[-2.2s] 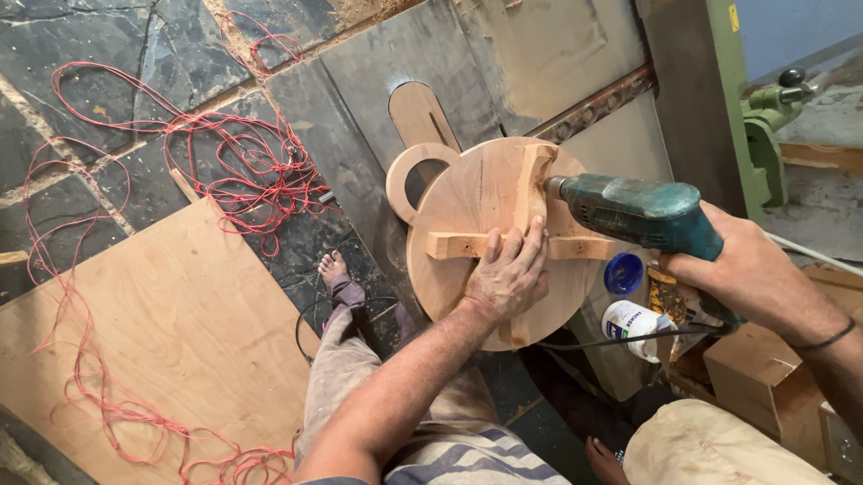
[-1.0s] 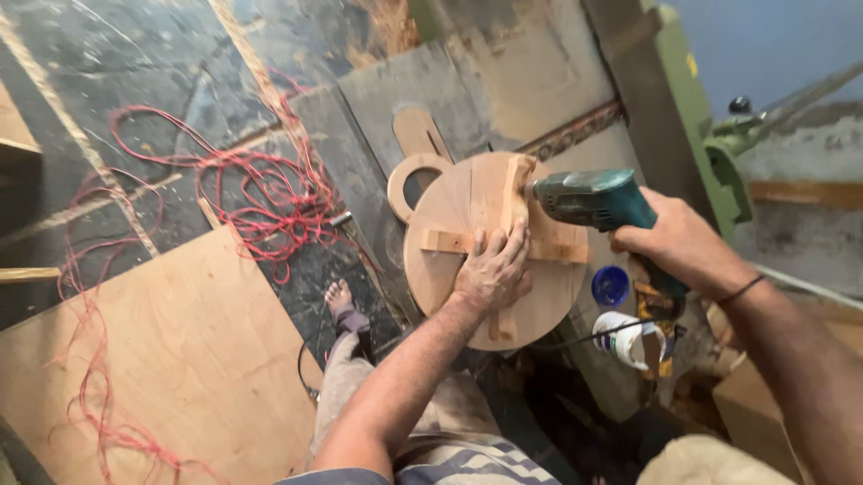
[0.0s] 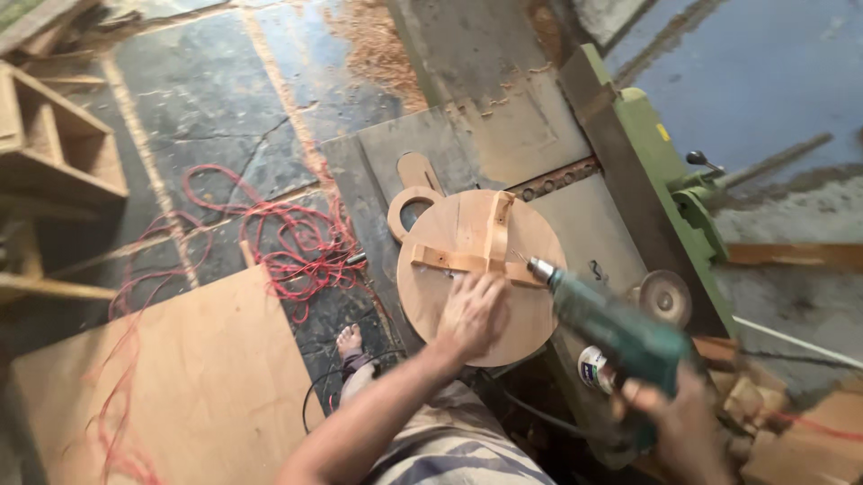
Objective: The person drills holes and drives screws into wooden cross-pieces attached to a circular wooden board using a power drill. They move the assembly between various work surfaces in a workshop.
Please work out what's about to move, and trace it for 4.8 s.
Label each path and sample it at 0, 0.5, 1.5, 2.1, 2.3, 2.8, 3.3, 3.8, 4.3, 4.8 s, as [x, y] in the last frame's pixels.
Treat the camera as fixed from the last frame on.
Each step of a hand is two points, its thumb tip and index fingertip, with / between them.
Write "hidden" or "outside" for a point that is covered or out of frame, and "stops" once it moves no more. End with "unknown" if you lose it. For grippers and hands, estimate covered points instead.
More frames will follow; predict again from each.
teal power drill: [618, 337] [449, 429] [365, 481] outside [350, 484] [337, 476] outside outside outside outside
dark twist drill bit: [519, 259] hidden hidden hidden [280, 393] [263, 381] [264, 454] outside hidden hidden
left hand: [512, 310]/[507, 287] [414, 337]/[431, 356] [343, 420]/[342, 426] [337, 426]/[335, 436] [334, 430]/[336, 436] [314, 424]/[314, 428] [318, 480]/outside outside outside outside
right hand: [628, 385]/[621, 359] outside/[475, 406] outside/[394, 440] outside/[389, 447] outside/[380, 444] outside/[555, 468] outside outside outside outside

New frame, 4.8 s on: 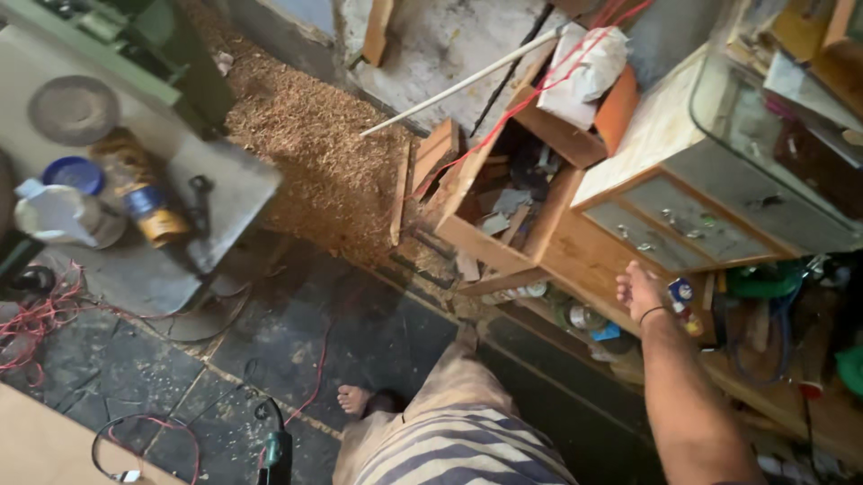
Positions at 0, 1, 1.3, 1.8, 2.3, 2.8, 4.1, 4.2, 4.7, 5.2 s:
teal power drill: [276, 461] [358, 440] [352, 430] [356, 422] [374, 413] [395, 411] [450, 421] [455, 417] [458, 418] [486, 382]
wooden drawer with metal handle: [645, 240] [621, 267] [621, 284] [660, 267] stops
wooden compartment tray of bits: hidden hidden [618, 256] [626, 250] [638, 272] [661, 256] stops
dark twist drill bit: hidden [250, 422] [241, 402] [248, 381] [270, 366] [300, 369] [369, 389] [375, 379] [383, 368] [428, 332]
silver screwdriver bit: hidden hidden hidden hidden hidden hidden hidden [637, 273] [673, 291] [617, 284]
left hand: [187, 452]/[207, 451] [320, 409]/[327, 421] [309, 407]/[314, 416] [312, 396]/[318, 401] [333, 393]/[333, 396] [359, 393]/[357, 397] [423, 405]/[422, 406] [429, 399]/[428, 400] [433, 397]/[434, 394] [481, 361]/[473, 357]
right hand: [627, 256]/[624, 259] [596, 290]/[592, 295] [583, 318]/[577, 319] [645, 287]/[653, 272] [638, 305]/[638, 294] [621, 284]/[619, 284] [627, 277]/[621, 272] [639, 273]/[627, 266] [683, 293]/[667, 278] [668, 287]/[652, 279]

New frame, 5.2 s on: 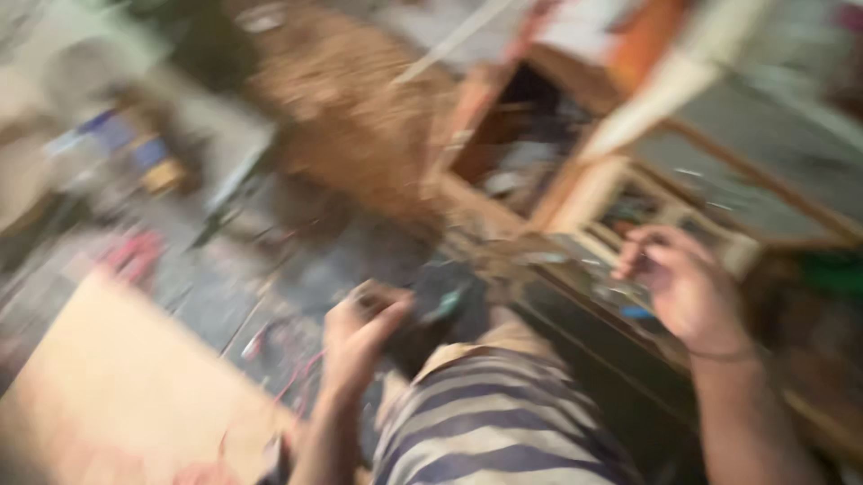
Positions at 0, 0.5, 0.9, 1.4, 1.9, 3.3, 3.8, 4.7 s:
teal power drill: [405, 334] [416, 323] [413, 323] [413, 323] [420, 326] [414, 316] [419, 315] [422, 320]
dark twist drill bit: [348, 278] [384, 244] [379, 243] [388, 234] [398, 234] hidden hidden hidden
silver screwdriver bit: [571, 244] [453, 228] hidden hidden hidden hidden hidden [396, 256]
left hand: [397, 312]/[400, 309] [422, 277]/[423, 271] [421, 276]/[420, 268] [420, 275]/[423, 267] [433, 274]/[433, 266] [399, 273]/[404, 271] [414, 282]/[418, 279] [441, 280]/[435, 273]
right hand: [657, 252]/[638, 241] [439, 245]/[429, 237] [384, 247]/[385, 243] [424, 216]/[413, 200] [402, 242]/[400, 241] [755, 271]/[765, 272] [634, 208]/[625, 199] [409, 243]/[396, 230]

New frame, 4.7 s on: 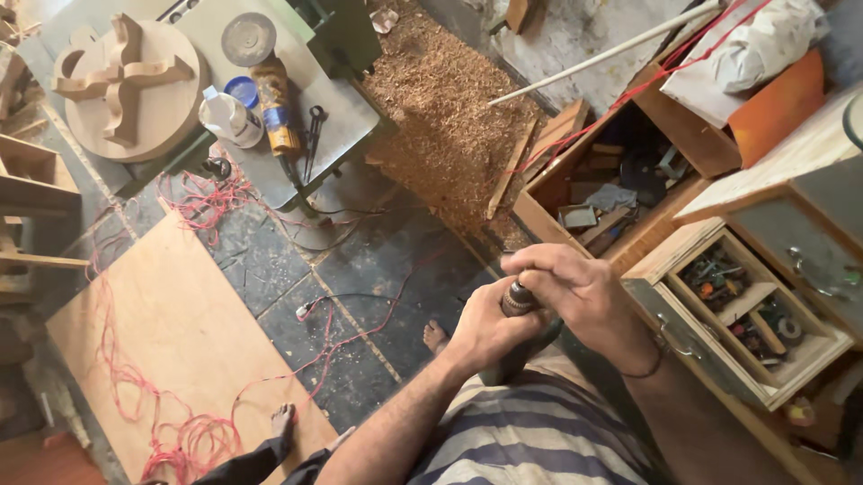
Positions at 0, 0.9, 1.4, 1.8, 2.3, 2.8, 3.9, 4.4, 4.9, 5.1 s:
teal power drill: [510, 348] [507, 326] [518, 329] [524, 336] [528, 339] [533, 339] [531, 346] [487, 376] [233, 382] [162, 376]
silver screwdriver bit: [516, 279] [498, 240] [496, 238] [498, 251] [508, 251] [512, 252] [516, 247] [436, 293] [171, 348] [105, 358]
left hand: [544, 315]/[534, 306] [525, 285]/[527, 277] [534, 283]/[531, 274] [537, 293]/[542, 295] [544, 297]/[546, 299] [548, 298]/[552, 297] [538, 307]/[543, 303] [471, 335]/[479, 326] [201, 359]/[220, 345] [131, 363]/[148, 349]
right hand: [536, 271]/[524, 254] [536, 314]/[530, 312] [535, 356]/[543, 315] [539, 359]/[548, 323] [541, 363]/[553, 321] [544, 364]/[558, 323] [766, 281]/[757, 277] [771, 277]/[770, 278] [549, 235]/[558, 225] [358, 210]/[363, 196]

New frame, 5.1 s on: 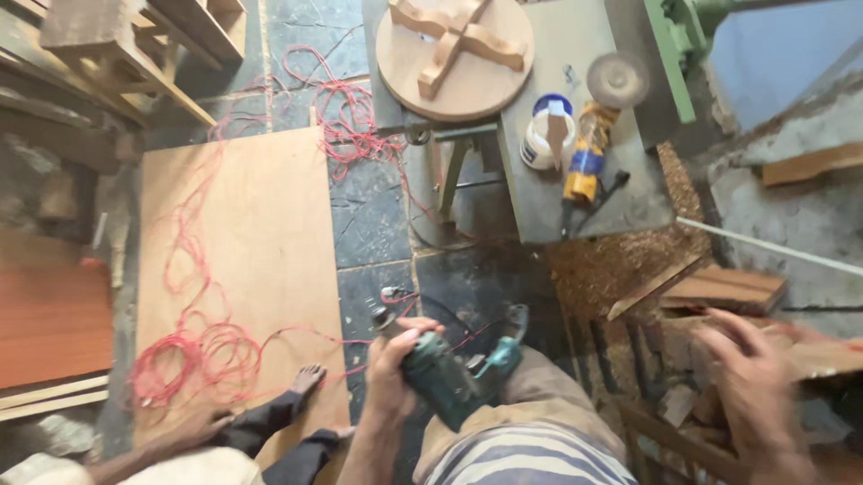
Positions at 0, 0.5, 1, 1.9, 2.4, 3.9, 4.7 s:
teal power drill: [442, 377] [371, 328] [392, 311] [390, 294] [391, 297] [435, 155] [364, 79]
white glue jar: [546, 139] [546, 139] [546, 139] [546, 139] [546, 139] [546, 139] [630, 217]
silver screwdriver bit: [374, 306] [289, 312] [325, 320] [320, 312] [320, 312] [436, 98] [393, 38]
small metal screw: hidden [503, 58] [498, 42] [509, 37] [511, 33] [494, 77] [494, 77]
left hand: [410, 337]/[425, 328] [331, 321]/[340, 307] [367, 318]/[372, 306] [364, 311]/[369, 298] [366, 316]/[370, 300] [449, 86]/[449, 108] [392, 47]/[393, 66]
right hand: [710, 338]/[712, 322] [490, 52]/[496, 45] [482, 33]/[483, 27] [495, 25]/[491, 19] [495, 12]/[497, 8] [463, 158]/[460, 149] [610, 171]/[679, 173]

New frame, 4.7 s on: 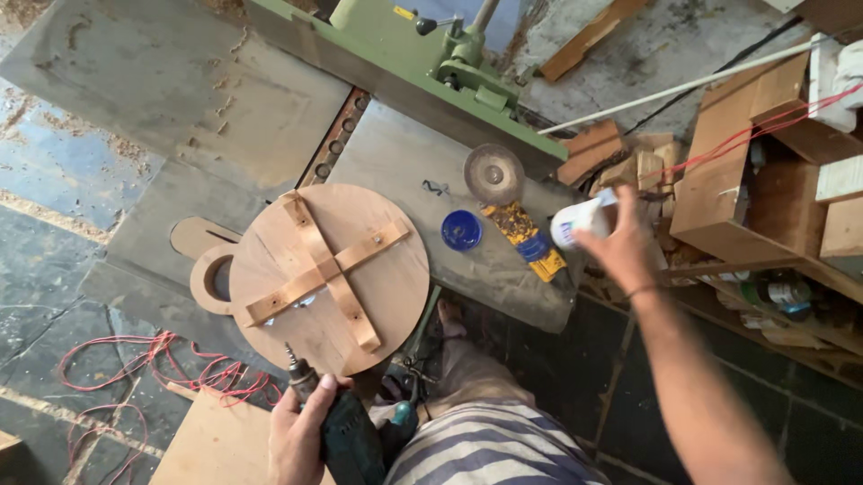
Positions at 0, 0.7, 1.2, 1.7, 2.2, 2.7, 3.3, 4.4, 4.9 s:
teal power drill: [351, 438] [456, 337] [527, 312] [470, 281] [457, 240] stops
wooden cross-piece: [328, 269] [328, 269] [328, 269] [328, 269] [328, 269] [328, 269] [316, 267] [305, 264] [308, 265]
blue jar lid: [461, 229] [461, 229] [466, 225] [286, 254] [172, 202] stops
silver screwdriver bit: [290, 353] [408, 253] [498, 243] [451, 212] [460, 180] stops
left hand: [328, 380]/[341, 383] [433, 273]/[443, 284] [481, 243]/[466, 207] [314, 257]/[258, 231] [204, 220]/[155, 174] [163, 259]/[150, 250] [223, 322]/[219, 317] stops
right hand: [575, 237]/[618, 192] [509, 370]/[490, 311] [555, 366]/[559, 319] [493, 328]/[500, 287] [481, 304]/[495, 259] [456, 289]/[476, 253] [395, 231]/[400, 216] [361, 250]/[370, 236] [320, 324]/[330, 277]

